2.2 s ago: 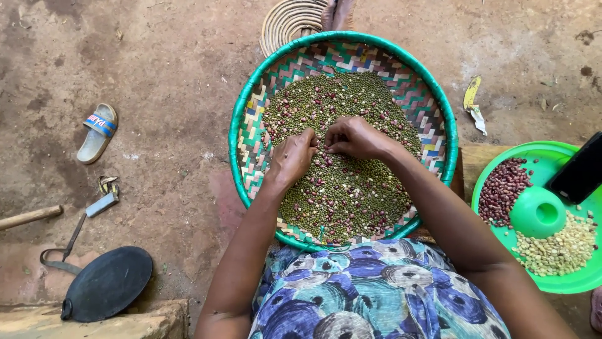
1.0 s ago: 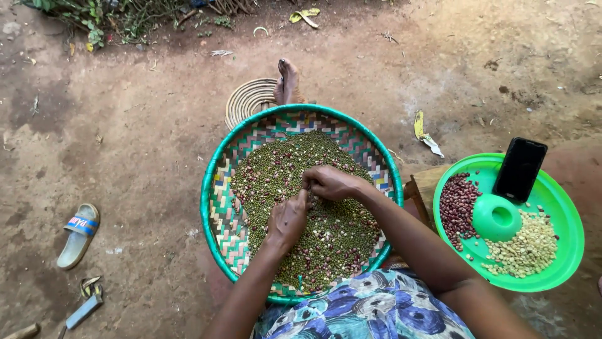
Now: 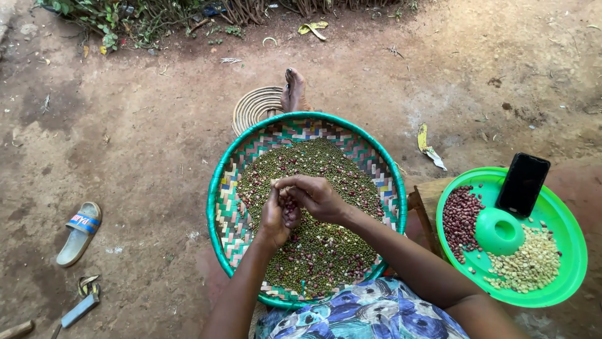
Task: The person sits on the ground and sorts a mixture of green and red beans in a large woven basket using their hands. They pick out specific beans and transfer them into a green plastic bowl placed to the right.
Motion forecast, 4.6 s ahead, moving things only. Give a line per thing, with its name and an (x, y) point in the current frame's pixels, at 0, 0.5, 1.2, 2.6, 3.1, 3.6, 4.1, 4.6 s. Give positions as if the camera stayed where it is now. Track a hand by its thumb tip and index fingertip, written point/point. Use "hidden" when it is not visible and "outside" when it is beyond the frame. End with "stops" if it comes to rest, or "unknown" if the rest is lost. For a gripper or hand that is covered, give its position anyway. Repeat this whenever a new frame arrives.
left hand: (270, 183)/(292, 197) (229, 182)/(241, 182) (227, 179)/(240, 181) (298, 182)/(298, 176) (310, 176)/(306, 174) (312, 192)/(312, 184) (307, 185)/(309, 184) (318, 189)/(318, 186)
right hand: (291, 189)/(277, 184) (276, 263)/(254, 238) (303, 236)/(299, 200) (344, 148)/(335, 150) (333, 157)/(322, 157) (324, 186)/(324, 181) (317, 183)/(316, 178) (331, 186)/(329, 178)

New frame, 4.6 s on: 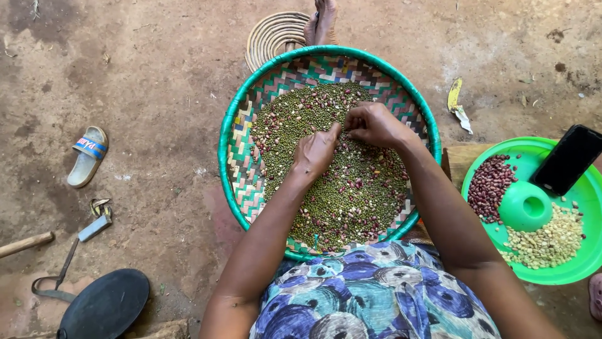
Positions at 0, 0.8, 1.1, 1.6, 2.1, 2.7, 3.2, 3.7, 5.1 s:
pile of mixed green and red beans: (330, 166) (330, 166) (330, 166) (330, 166) (330, 166) (330, 166) (330, 166) (331, 156) (326, 151)
left hand: (337, 140)/(337, 137) (325, 128)/(334, 128) (343, 146)/(334, 147) (326, 132)/(324, 132) (324, 121)/(328, 124) (298, 99)/(312, 111) (307, 98)/(318, 115) (277, 90)/(291, 100) (274, 90)/(289, 100)
right hand: (351, 138)/(350, 129) (349, 140)/(347, 134) (344, 142)/(346, 137) (346, 155)/(347, 144) (345, 134)/(339, 132) (333, 126)/(335, 121) (333, 136)/(323, 127) (327, 240)/(299, 241) (276, 232)/(264, 216)

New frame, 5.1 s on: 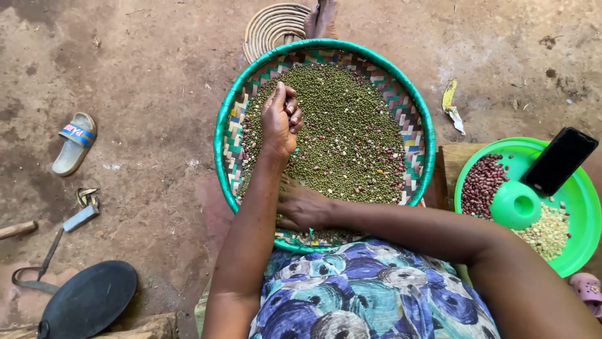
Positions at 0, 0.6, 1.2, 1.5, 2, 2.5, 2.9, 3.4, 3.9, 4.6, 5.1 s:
left hand: (275, 83)/(290, 93) (273, 77)/(289, 89) (287, 94)/(294, 93) (310, 133)/(305, 143) (301, 133)/(297, 132) (284, 106)/(297, 116) (290, 118)/(290, 127) (294, 152)/(294, 146) (291, 150)/(294, 143) (301, 133)/(300, 131) (297, 143)/(300, 138)
right hand: (273, 227)/(260, 211) (370, 145)/(379, 107) (314, 120)/(311, 113) (319, 107)/(318, 105) (310, 129)/(308, 124) (308, 124)/(307, 119) (301, 141)/(303, 134) (311, 129)/(313, 123) (322, 136)/(317, 129) (320, 131)/(321, 127) (319, 128)/(321, 122)

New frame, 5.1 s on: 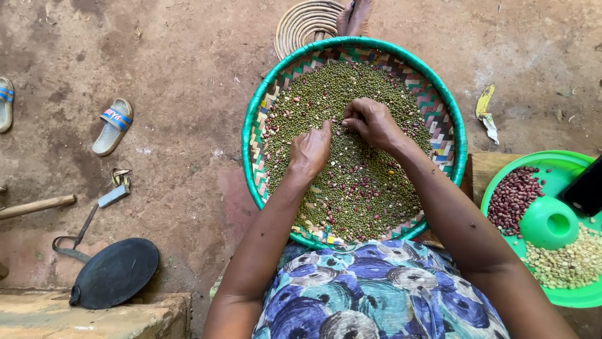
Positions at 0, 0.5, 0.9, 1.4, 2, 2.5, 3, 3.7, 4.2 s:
handful of red beans: hidden hidden hidden hidden hidden (350, 131) (356, 129) (365, 127) (353, 141)
left hand: (320, 138)/(324, 134) (329, 123)/(326, 122) (304, 100)/(314, 105) (328, 112)/(336, 120) (322, 107)/(332, 115) (324, 101)/(335, 96) (369, 120)/(370, 98) (372, 118)/(363, 83) (333, 120)/(358, 110)
right hand: (343, 125)/(346, 119) (338, 123)/(340, 119) (345, 140)/(349, 131) (351, 115)/(348, 106) (343, 112)/(333, 99) (354, 104)/(346, 90) (369, 96)/(356, 86) (375, 99)/(356, 92) (366, 107)/(363, 86)

